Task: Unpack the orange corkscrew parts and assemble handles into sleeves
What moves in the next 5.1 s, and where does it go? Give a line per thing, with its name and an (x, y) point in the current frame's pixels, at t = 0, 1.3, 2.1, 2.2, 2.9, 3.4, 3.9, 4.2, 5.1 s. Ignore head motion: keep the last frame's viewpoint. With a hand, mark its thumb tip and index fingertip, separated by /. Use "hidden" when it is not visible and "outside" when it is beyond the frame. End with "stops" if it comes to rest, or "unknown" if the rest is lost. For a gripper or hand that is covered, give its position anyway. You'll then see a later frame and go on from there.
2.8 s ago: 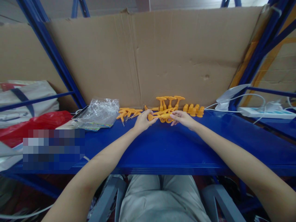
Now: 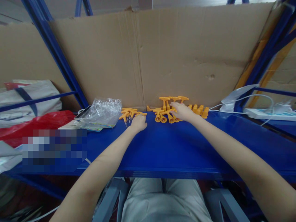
orange T-handle with metal screw: (141, 115) (146, 118) (147, 118) (147, 118) (152, 118) stops
orange plastic corkscrew sleeve: hidden hidden (193, 115) (192, 115) (180, 114) (175, 115) (172, 117) (170, 116) (168, 116)
left hand: (144, 123)/(145, 122) (145, 120)/(146, 117) (147, 121)/(147, 117) (146, 120)/(147, 117) (151, 120)/(152, 116) (152, 120)/(152, 116) (156, 121)/(155, 117) (155, 120)/(154, 115) (156, 117)/(153, 116)

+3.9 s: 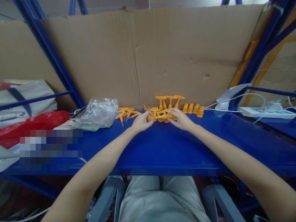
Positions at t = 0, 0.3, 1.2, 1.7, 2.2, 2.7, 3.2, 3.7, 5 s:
orange T-handle with metal screw: (152, 117) (151, 116) (150, 116) (149, 116) (150, 116) (150, 115) (150, 115) (159, 106) (160, 112)
orange plastic corkscrew sleeve: (168, 116) (166, 115) (165, 116) (164, 115) (165, 115) (165, 115) (165, 114) (170, 108) (166, 115)
left hand: (153, 120)/(152, 116) (152, 119)/(151, 115) (153, 116)/(149, 115) (153, 115)/(148, 115) (154, 115)/(150, 115) (154, 115)/(149, 114) (155, 114)/(151, 114) (139, 120)/(140, 115) (136, 111)/(138, 111)
right hand: (168, 119)/(162, 111) (169, 119)/(165, 108) (167, 117)/(166, 113) (166, 113)/(168, 118) (166, 111)/(169, 119) (165, 112)/(166, 115) (167, 110)/(166, 115) (164, 105)/(169, 105) (162, 116)/(161, 109)

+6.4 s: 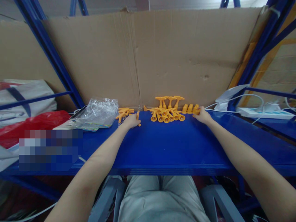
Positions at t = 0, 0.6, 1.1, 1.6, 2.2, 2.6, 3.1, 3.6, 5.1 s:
orange T-handle with metal screw: (138, 121) (141, 116) (147, 114) (151, 116) (151, 116) (153, 117) (153, 118) (154, 119) (152, 117)
orange plastic corkscrew sleeve: (197, 112) (191, 114) (186, 112) (176, 114) (174, 113) (170, 115) (169, 116) (167, 118) (166, 115)
left hand: (139, 121)/(138, 120) (140, 118)/(140, 117) (147, 117)/(148, 113) (151, 120)/(152, 114) (150, 120)/(152, 114) (152, 119)/(153, 115) (153, 121)/(154, 117) (155, 121)/(155, 117) (155, 118)/(152, 114)
right hand: (193, 114)/(196, 109) (187, 116)/(189, 112) (184, 114)/(182, 110) (173, 116)/(170, 111) (174, 116)/(170, 111) (172, 117)/(164, 113) (170, 118)/(164, 114) (170, 120)/(163, 115) (167, 117)/(166, 116)

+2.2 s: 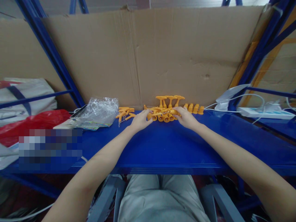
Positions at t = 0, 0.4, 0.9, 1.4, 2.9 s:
orange plastic corkscrew sleeve: (174, 112) (170, 115) (169, 115) (168, 117) (166, 115)
right hand: (174, 115)/(170, 111) (172, 117)/(164, 112) (171, 118)/(164, 113) (170, 119)/(163, 114) (168, 116)/(166, 115)

